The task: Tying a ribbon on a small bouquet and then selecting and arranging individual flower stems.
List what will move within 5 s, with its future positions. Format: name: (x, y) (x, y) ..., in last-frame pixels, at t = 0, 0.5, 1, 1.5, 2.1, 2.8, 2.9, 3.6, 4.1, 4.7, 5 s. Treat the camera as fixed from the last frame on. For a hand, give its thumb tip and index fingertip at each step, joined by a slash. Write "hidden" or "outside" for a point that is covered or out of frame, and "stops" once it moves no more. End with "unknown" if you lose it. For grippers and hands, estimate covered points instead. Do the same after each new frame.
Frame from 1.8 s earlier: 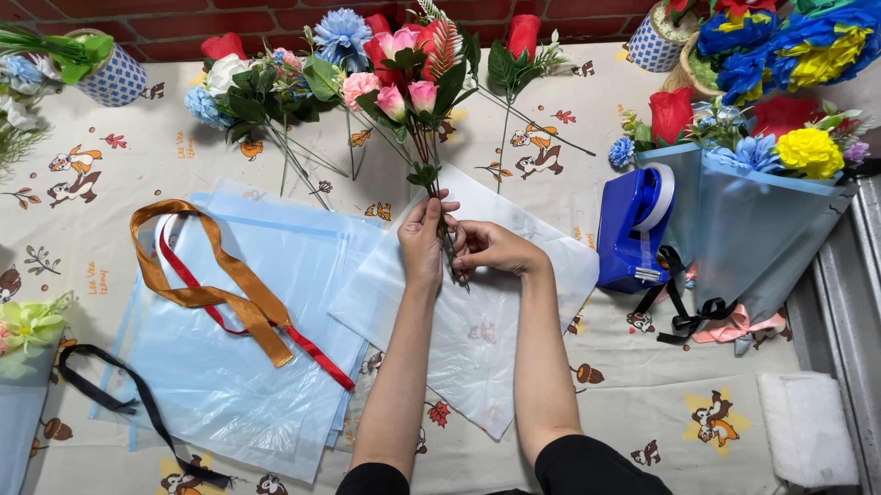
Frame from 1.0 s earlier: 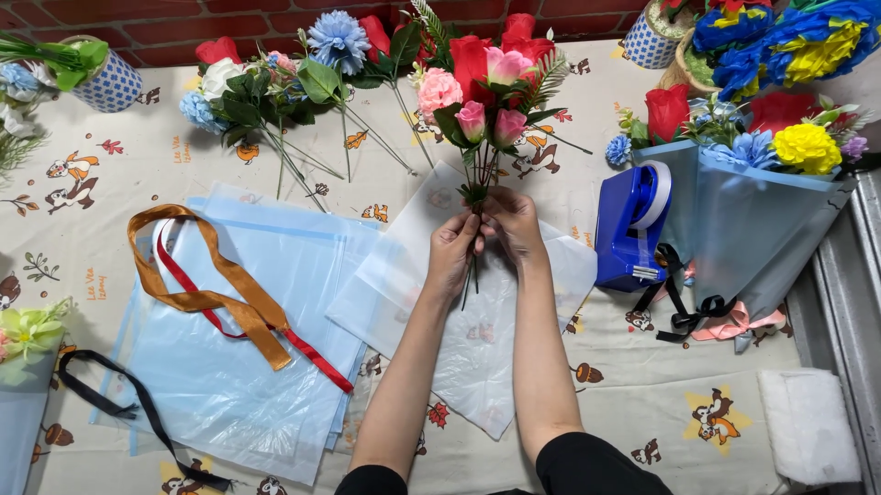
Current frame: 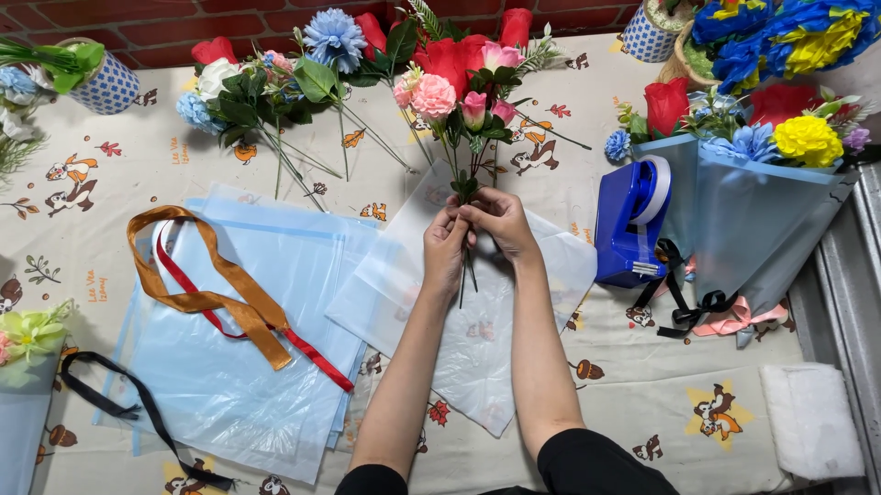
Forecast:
small bouquet of red and pink flowers: (465, 104) (477, 103) (477, 102) (489, 106) (489, 103) (472, 104) (470, 104) (457, 108) (455, 109) (458, 108) (466, 110)
left hand: (466, 208)/(470, 210) (473, 209)/(476, 208) (468, 210)/(473, 212) (477, 214)/(482, 221) (480, 213)/(488, 220) (465, 209)/(474, 215) (464, 210)/(473, 216) (455, 212)/(464, 219) (453, 211)/(461, 219) (456, 214)/(462, 223) (462, 216)/(471, 223)
right hand: (456, 210)/(457, 198) (465, 196)/(466, 197) (463, 198)/(466, 198) (471, 205)/(479, 203) (475, 197)/(480, 195) (520, 188)/(516, 175) (555, 186)/(548, 174) (642, 243)/(648, 253) (634, 281)/(643, 289) (676, 278)/(677, 276) (629, 241)/(633, 212)

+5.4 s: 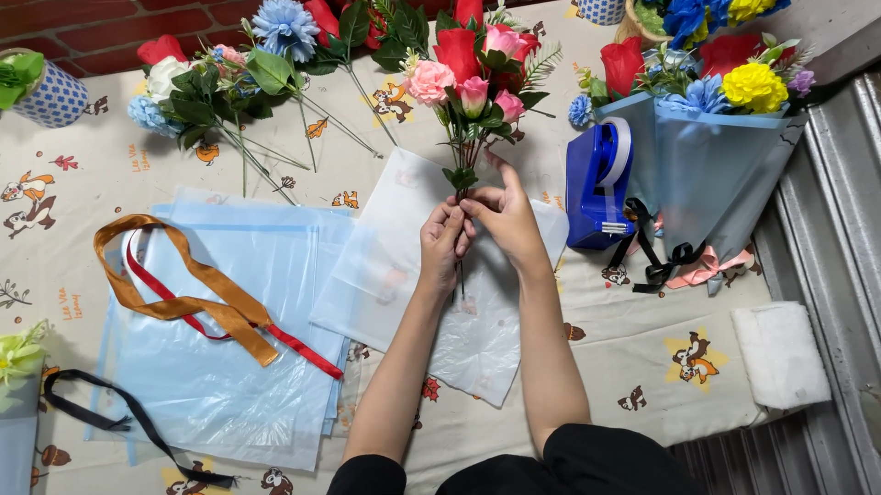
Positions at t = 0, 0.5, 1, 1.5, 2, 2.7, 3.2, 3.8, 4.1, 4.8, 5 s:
right hand: (461, 204)/(486, 154) (469, 201)/(489, 161) (468, 200)/(493, 157) (478, 187)/(501, 149) (478, 199)/(472, 162) (465, 197)/(485, 168) (469, 203)/(490, 170) (471, 205)/(496, 174) (475, 203)/(507, 176) (480, 207)/(478, 201) (467, 194)/(465, 200)

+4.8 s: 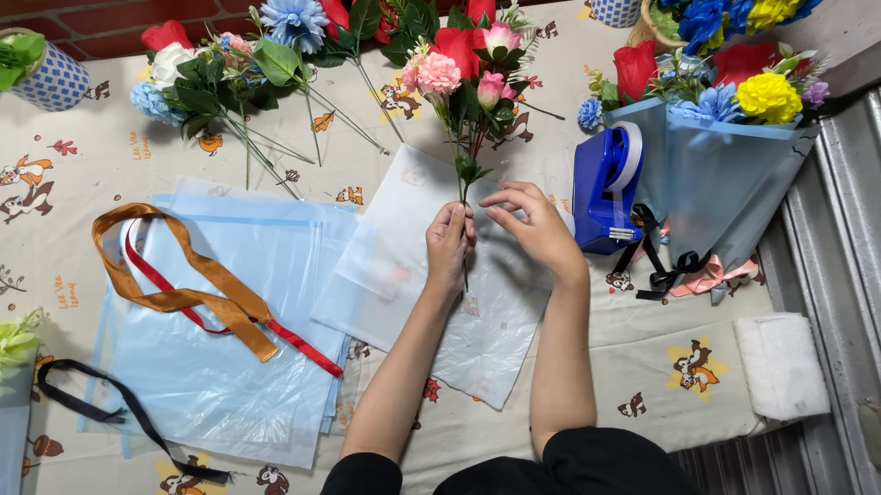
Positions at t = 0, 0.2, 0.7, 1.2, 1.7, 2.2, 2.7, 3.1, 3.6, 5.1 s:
small bouquet of red and pink flowers: (471, 91) (486, 91) (494, 94) (495, 94) (479, 94) stops
left hand: (459, 204)/(469, 213) (471, 209)/(479, 218) (476, 209)/(488, 215) (472, 209)/(480, 215) (464, 205)/(474, 211) stops
right hand: (488, 209)/(486, 203) (475, 195)/(473, 201) (474, 188)/(473, 190) (474, 191)/(472, 193) (512, 199)/(519, 170) (496, 199)/(497, 190) (486, 191)/(491, 189) (478, 198)/(493, 183) (475, 197)/(479, 190) (472, 199)/(483, 202)

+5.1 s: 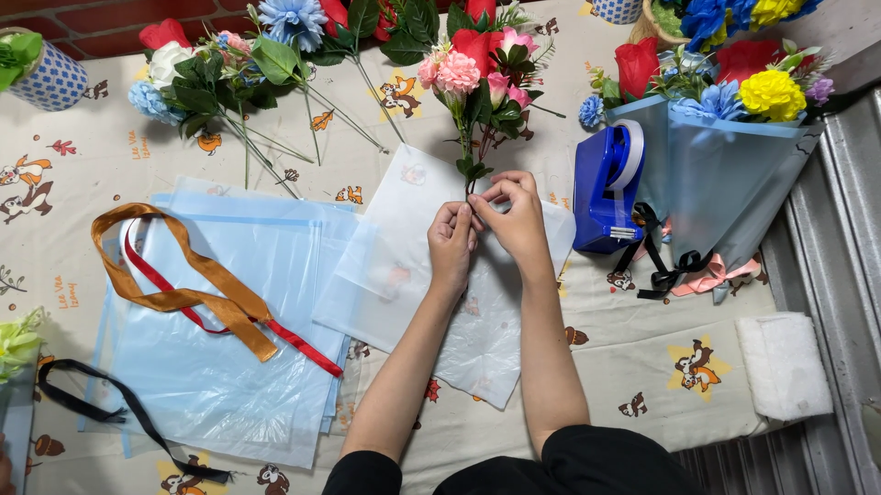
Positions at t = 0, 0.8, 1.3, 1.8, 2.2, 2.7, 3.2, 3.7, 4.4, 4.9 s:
small bouquet of red and pink flowers: (483, 91) (482, 94) (504, 96) (495, 93) (490, 93) (499, 94) (501, 96) (501, 96) (475, 100) (465, 97)
right hand: (472, 198)/(483, 201) (480, 200)/(484, 195) (475, 199)/(481, 189) (479, 199)/(477, 196) (475, 201)/(475, 198) (474, 203)/(470, 201) (478, 195)/(456, 177) (479, 196)/(472, 182) (481, 197)/(485, 181) (468, 199)/(478, 178)

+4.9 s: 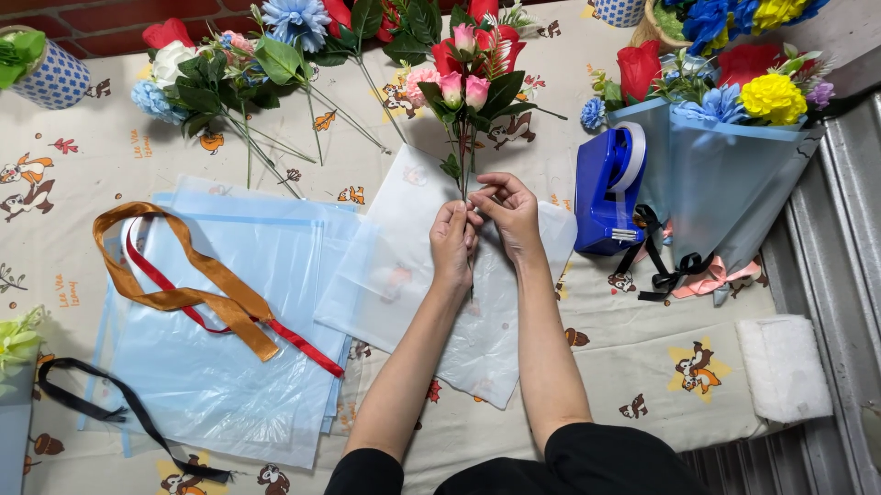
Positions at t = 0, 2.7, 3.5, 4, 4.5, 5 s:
small bouquet of red and pink flowers: (468, 96) (481, 94) (481, 91) (460, 92) (473, 90) (512, 84)
left hand: (460, 203)/(468, 207) (469, 201)/(478, 206) (468, 200)/(478, 205) (463, 200)/(472, 206) (475, 203)/(482, 205) (499, 212)/(512, 222)
right hand: (469, 198)/(480, 178) (474, 183)/(481, 164) (470, 184)/(483, 177) (474, 179)/(486, 174) (480, 177)/(481, 164) (506, 169)/(511, 157)

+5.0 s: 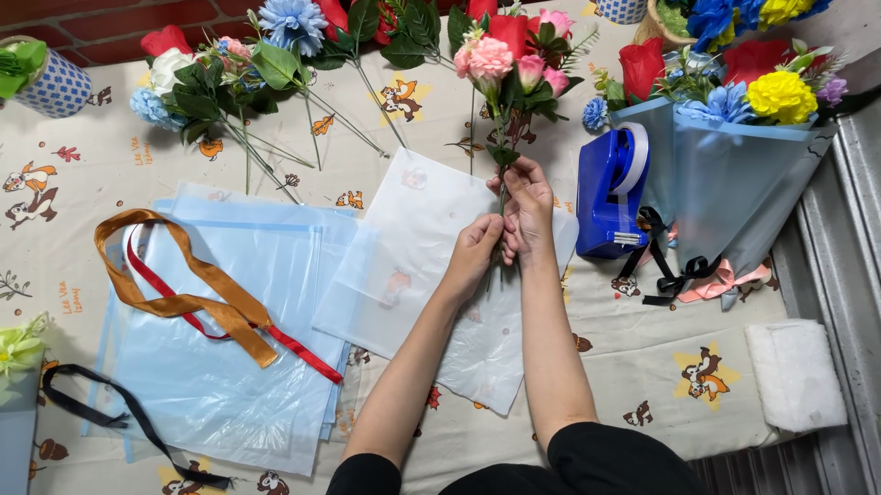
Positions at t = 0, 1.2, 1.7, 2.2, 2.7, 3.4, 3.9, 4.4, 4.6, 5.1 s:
small bouquet of red and pink flowers: (512, 85) (504, 72) (505, 70) (469, 70) (455, 68) (461, 72) (466, 69) (485, 67) (493, 65) (503, 66)
left hand: (500, 216)/(514, 226) (497, 219)/(511, 221) (504, 223)/(517, 231) (493, 217)/(504, 231) (485, 216)/(494, 229) (487, 216)/(496, 229) (490, 216)/(501, 231) (494, 220)/(505, 233) stops
right hand: (507, 172)/(512, 160) (496, 181)/(490, 167) (506, 169)/(496, 155) (632, 190)/(637, 182) (620, 211)/(625, 219) (625, 267)/(629, 263) (594, 216)/(575, 211) (511, 213)/(518, 164) (504, 213)/(511, 168) (503, 211)/(509, 177)

